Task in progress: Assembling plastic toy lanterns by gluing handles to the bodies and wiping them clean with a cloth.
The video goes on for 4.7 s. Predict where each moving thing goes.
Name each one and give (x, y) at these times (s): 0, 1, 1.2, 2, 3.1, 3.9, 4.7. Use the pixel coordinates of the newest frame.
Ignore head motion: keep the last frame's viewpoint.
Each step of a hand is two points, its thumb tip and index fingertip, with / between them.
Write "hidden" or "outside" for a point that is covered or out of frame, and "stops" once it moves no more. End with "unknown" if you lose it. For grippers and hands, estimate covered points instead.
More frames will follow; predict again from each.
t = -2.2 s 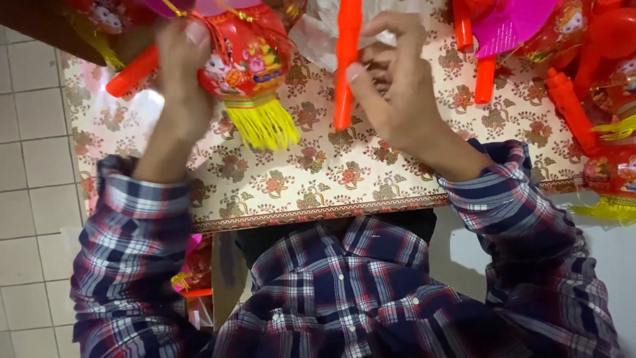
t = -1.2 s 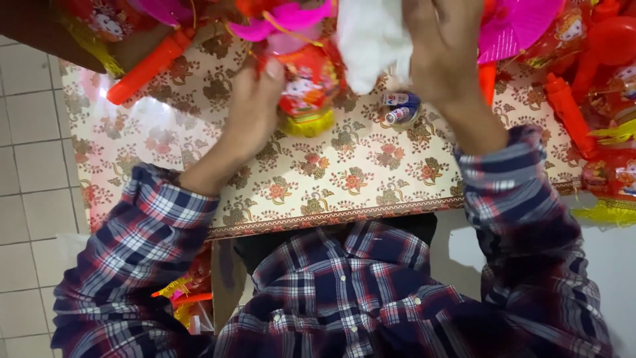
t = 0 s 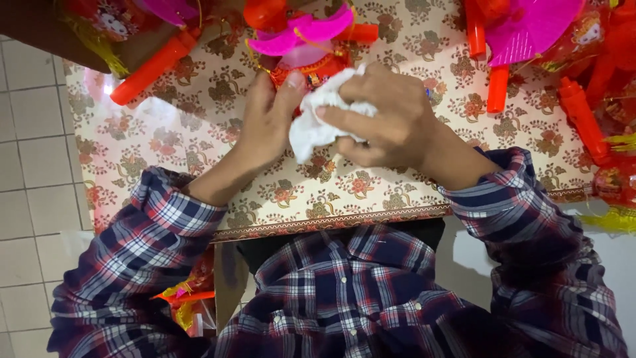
red toy lantern with pink roof, yellow tassel and handle: (308, 68) (290, 98) (286, 96) (288, 105) (292, 110) (319, 62) (312, 69)
white cloth: (326, 111) (323, 111) (314, 114) (325, 131) (329, 113) (374, 68) (371, 87)
left hand: (301, 83)/(300, 90) (261, 82)/(278, 96) (251, 76)/(271, 88) (253, 69)/(281, 80) (265, 70)/(290, 81) (295, 88)/(295, 74) (299, 86)/(295, 49)
right hand: (339, 119)/(326, 108) (328, 109)/(318, 102) (319, 122)/(310, 119) (315, 157)/(317, 148) (332, 130)/(324, 88) (370, 79)/(375, 70) (410, 101)/(373, 81)

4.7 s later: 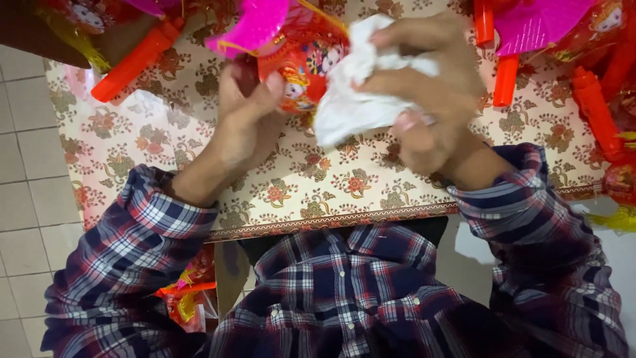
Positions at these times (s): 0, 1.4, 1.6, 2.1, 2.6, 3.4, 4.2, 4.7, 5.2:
red toy lantern with pink roof, yellow tassel and handle: (301, 65) (314, 84) (313, 84) (309, 63) (301, 66) (310, 62) (303, 66) stops
white cloth: (363, 87) (378, 93) (379, 78) (391, 74) (378, 67) (403, 39) (366, 74) (361, 74) (346, 114)
left hand: (285, 84)/(282, 42) (282, 105)/(289, 43) (285, 107)/(293, 53) (300, 96)/(289, 62) (292, 77)/(268, 31) (306, 83)/(277, 36) (307, 86)/(273, 40) (316, 87)/(274, 40) (313, 96)/(291, 63)
right hand: (406, 103)/(366, 78) (380, 85)/(377, 73) (382, 66)/(370, 51) (405, 67)/(394, 81) (369, 58)/(382, 63) (403, 36)/(410, 39) (355, 73)/(367, 75) (347, 77)/(361, 78) (337, 115)/(346, 114)

